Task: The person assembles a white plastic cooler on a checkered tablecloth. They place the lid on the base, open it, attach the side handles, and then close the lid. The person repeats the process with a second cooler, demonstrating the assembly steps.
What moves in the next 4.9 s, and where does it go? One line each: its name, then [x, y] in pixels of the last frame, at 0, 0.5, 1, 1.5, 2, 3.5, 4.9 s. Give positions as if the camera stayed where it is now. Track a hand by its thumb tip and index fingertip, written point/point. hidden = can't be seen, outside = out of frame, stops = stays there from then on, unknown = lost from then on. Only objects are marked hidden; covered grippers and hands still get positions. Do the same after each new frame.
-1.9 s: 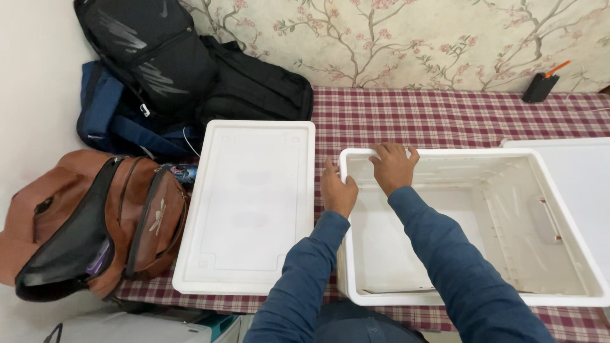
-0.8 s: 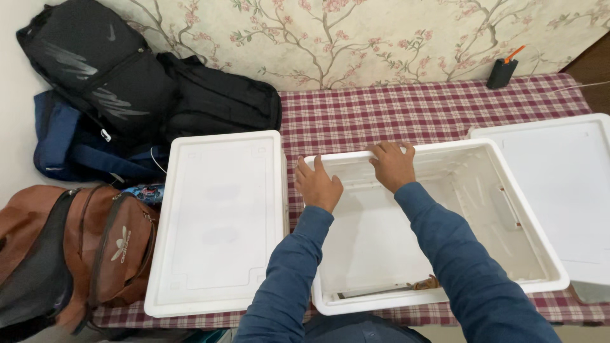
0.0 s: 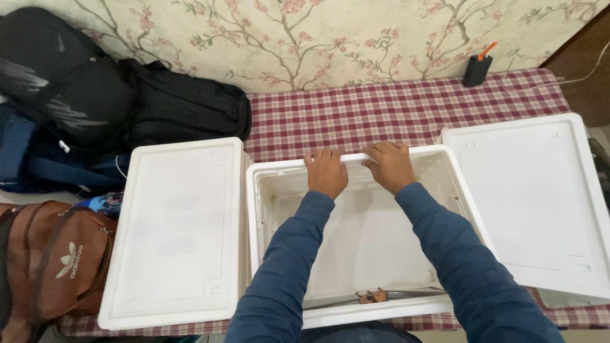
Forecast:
white rectangular rim frame: [370, 233] [363, 236] [360, 239] [372, 237] [361, 235] [574, 198] [544, 201]
left hand: [343, 167]/[341, 155] [358, 164]/[361, 149] [371, 161]/[372, 151] [384, 169]/[384, 154] [401, 199]/[393, 172] outside/[599, 308] [541, 259]/[526, 239]
right hand: [364, 163]/[364, 152] [392, 161]/[395, 149] [398, 159]/[401, 147] [467, 166]/[472, 161] [492, 182]/[487, 177] outside outside

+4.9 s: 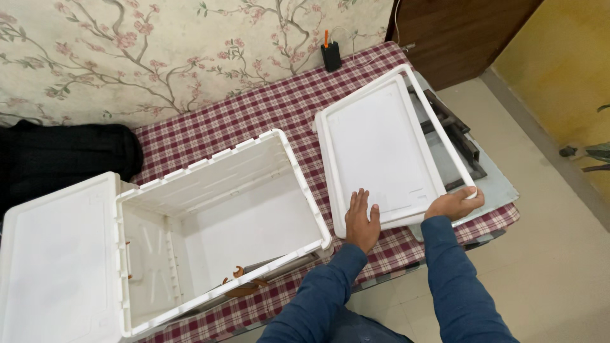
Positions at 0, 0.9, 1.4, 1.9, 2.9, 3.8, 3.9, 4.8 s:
white collapsible storage box: [221, 238] [221, 238] [221, 238] [221, 238] [232, 230] [230, 227] stops
white rectangular rim frame: [396, 152] [381, 150] [372, 156] [378, 154] stops
left hand: [375, 205]/[366, 191] [368, 207]/[358, 193] [368, 236]/[365, 216] [310, 291]/[310, 281] [246, 269]/[244, 262] [243, 270]/[241, 259] [243, 267]/[241, 258] [247, 271]/[240, 254]
right hand: [476, 188]/[477, 187] [448, 186]/[462, 187] [433, 195]/[453, 187] [339, 236]/[340, 225] [263, 259]/[260, 250] [259, 264]/[250, 251] [259, 265]/[251, 252] [260, 259]/[253, 247]

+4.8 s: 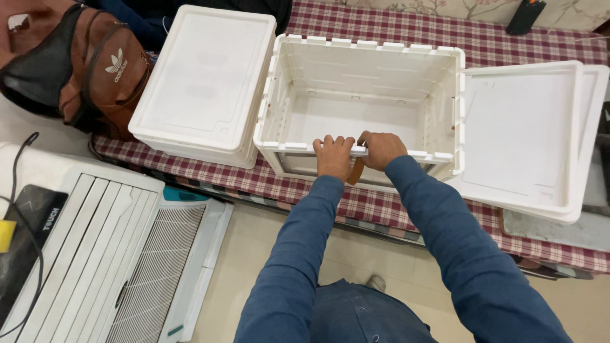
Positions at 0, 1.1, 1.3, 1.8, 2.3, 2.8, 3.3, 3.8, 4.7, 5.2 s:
left hand: [347, 159]/[352, 141] [357, 145]/[351, 136] [358, 134]/[350, 127] [359, 127]/[351, 119] [357, 135]/[352, 128] [359, 152]/[355, 147] [358, 162]/[354, 156] [355, 165]/[352, 159] [346, 166]/[348, 156] [346, 145]/[349, 133]
right hand: [363, 157]/[362, 143] [359, 145]/[361, 141] [357, 147]/[358, 141] [356, 146]/[360, 146] [355, 154]/[360, 155] [361, 175]/[365, 173] [370, 165]/[376, 156] [366, 198]/[374, 158] [362, 172]/[374, 159] [361, 150]/[375, 134]

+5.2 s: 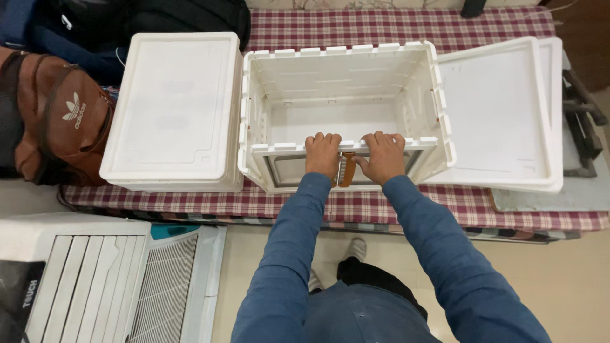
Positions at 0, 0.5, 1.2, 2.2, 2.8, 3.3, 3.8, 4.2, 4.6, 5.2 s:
white collapsible storage box: [343, 118] [340, 110] [337, 113] [338, 119] [333, 117] [334, 120] [335, 121] [336, 126] [336, 132] [337, 144]
left hand: [336, 155]/[338, 142] [333, 137]/[330, 124] [326, 127]/[325, 117] [324, 122]/[323, 118] [332, 113]/[324, 112] [330, 115]/[324, 116] [326, 119]/[325, 119] [322, 135]/[324, 111] [322, 138]/[324, 115] [324, 143]/[325, 121]
right hand: [353, 158]/[365, 141] [341, 133]/[355, 120] [334, 120]/[347, 112] [339, 124]/[343, 111] [330, 124]/[337, 124] [331, 129]/[337, 130] [331, 126]/[336, 127] [332, 130]/[338, 131] [332, 133]/[342, 141] [333, 139]/[344, 151]

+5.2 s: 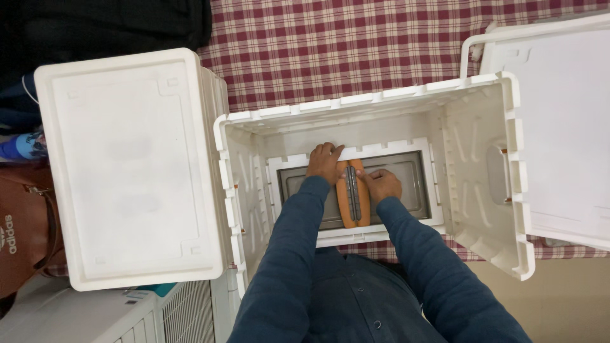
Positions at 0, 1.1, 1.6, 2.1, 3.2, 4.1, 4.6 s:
white collapsible storage box: [362, 179] [373, 186] [373, 186] [369, 184] [367, 194] [368, 205] [371, 192]
left hand: [344, 176]/[341, 146] [311, 173]/[297, 155] [278, 161]/[255, 143] [291, 194]/[275, 181] [298, 180]/[274, 166] [284, 192]/[254, 177] [312, 207]/[312, 194]
right hand: [357, 172]/[370, 182] [358, 161]/[367, 153] [326, 142]/[332, 108] [320, 138]/[326, 104] [332, 137]/[328, 121] [341, 165]/[337, 161] [346, 212]/[342, 204]

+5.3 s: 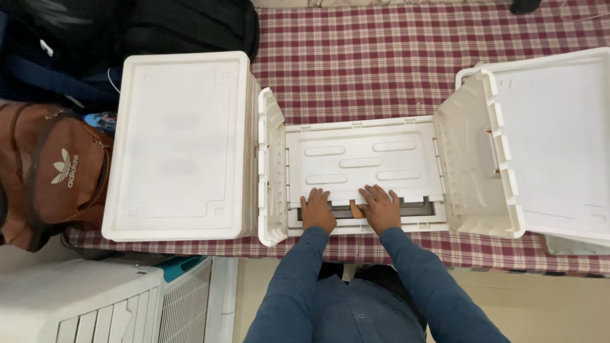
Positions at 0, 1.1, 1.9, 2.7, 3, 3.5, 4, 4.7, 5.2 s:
white collapsible storage box: [376, 171] [374, 182] [372, 176] [365, 170] [367, 190] [373, 194] [373, 177] stops
left hand: [327, 216]/[326, 193] [445, 172]/[432, 153] [396, 210]/[382, 198] [338, 229]/[341, 216] [288, 252]/[281, 245] [321, 223]/[305, 212] [375, 229]/[357, 210] [366, 249]/[357, 217] [371, 235]/[372, 209]
right hand: [361, 206]/[361, 190] [494, 176]/[495, 157] [403, 202]/[419, 178] [393, 207]/[396, 176] [328, 223]/[320, 196] [311, 211]/[314, 188] [365, 210]/[367, 192] [386, 240]/[378, 221] [417, 229]/[406, 198]

